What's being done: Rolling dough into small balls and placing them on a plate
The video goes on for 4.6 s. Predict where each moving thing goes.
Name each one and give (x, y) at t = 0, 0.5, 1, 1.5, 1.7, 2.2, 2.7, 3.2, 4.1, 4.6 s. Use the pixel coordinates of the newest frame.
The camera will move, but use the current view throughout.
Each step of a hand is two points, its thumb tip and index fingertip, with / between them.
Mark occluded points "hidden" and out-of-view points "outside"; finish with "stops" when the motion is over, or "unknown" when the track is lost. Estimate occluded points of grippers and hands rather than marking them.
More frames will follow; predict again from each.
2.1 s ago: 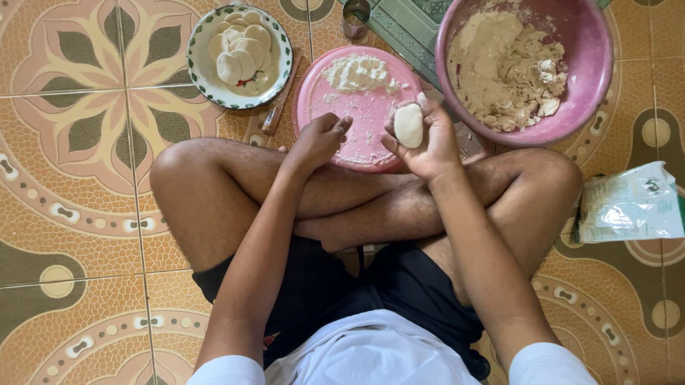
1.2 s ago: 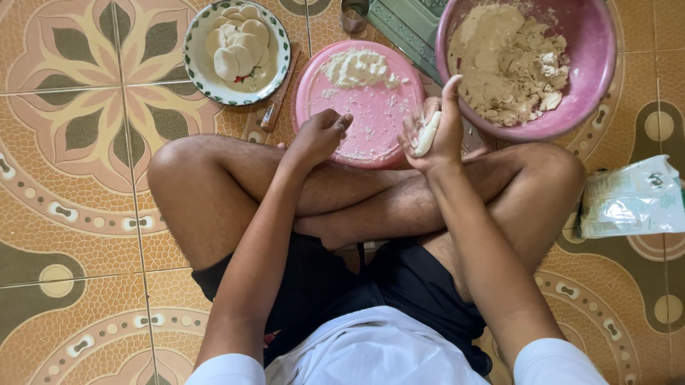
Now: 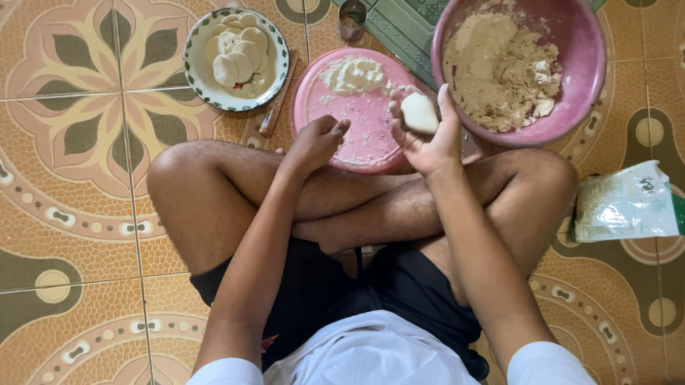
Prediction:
small white dough piece: (420, 113) (420, 130) (391, 117) (408, 138) (416, 141) (411, 144) (417, 136) (417, 135) (427, 117) (428, 138)
right hand: (451, 83)/(415, 87) (444, 84)/(417, 127) (421, 86)/(394, 106) (428, 86)/(404, 116) (433, 85)/(419, 124) (428, 79)/(414, 121) (445, 88)/(415, 109) (458, 87)/(421, 105) (456, 84)/(434, 77) (471, 86)/(435, 124)

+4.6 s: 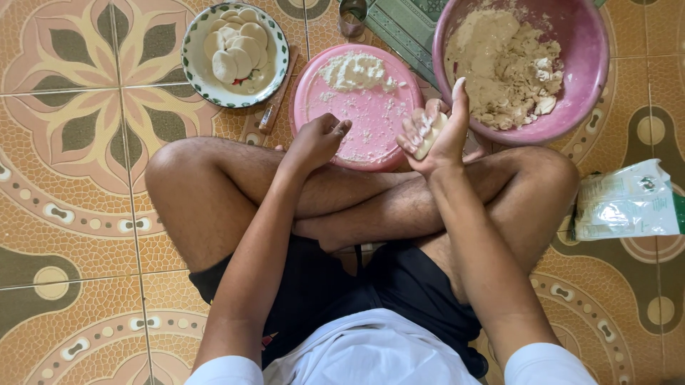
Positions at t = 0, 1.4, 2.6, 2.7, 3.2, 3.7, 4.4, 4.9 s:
small white dough piece: (428, 136) (409, 130) (411, 137) (412, 136) (398, 122) (397, 136) (409, 137) (414, 118)
right hand: (471, 83)/(435, 121) (421, 86)/(414, 123) (418, 84)/(412, 125) (421, 86)/(413, 127) (411, 80)/(380, 101) (416, 83)/(386, 113) (427, 82)/(409, 126) (441, 81)/(405, 92)

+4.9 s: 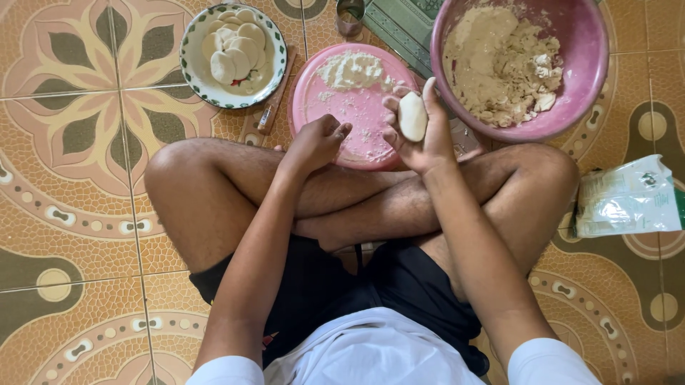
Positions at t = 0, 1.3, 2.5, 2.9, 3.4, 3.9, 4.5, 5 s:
small white dough piece: (412, 117) (413, 124) (404, 129) (420, 130) (390, 112) (412, 135) (390, 115) (402, 141)
right hand: (438, 79)/(402, 90) (455, 86)/(418, 98) (426, 84)/(403, 105) (441, 82)/(429, 122) (404, 92)/(390, 102) (424, 82)/(417, 121) (407, 88)/(386, 97) (433, 85)/(403, 132)

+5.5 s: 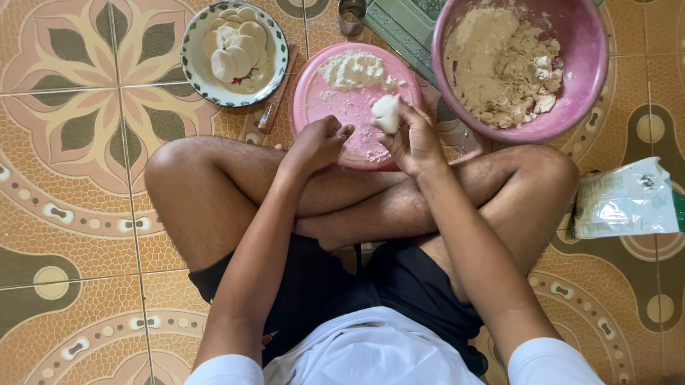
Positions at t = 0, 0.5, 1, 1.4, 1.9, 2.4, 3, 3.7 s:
small white dough piece: (386, 113) (410, 138) (396, 120) (407, 127) (389, 121) (413, 135) (401, 124) (390, 118)
right hand: (401, 93)/(391, 103) (437, 71)/(418, 118) (411, 88)/(392, 95) (428, 89)/(403, 115) (400, 104)/(393, 99) (436, 84)/(416, 116) (427, 89)/(394, 101) (407, 88)/(397, 97)

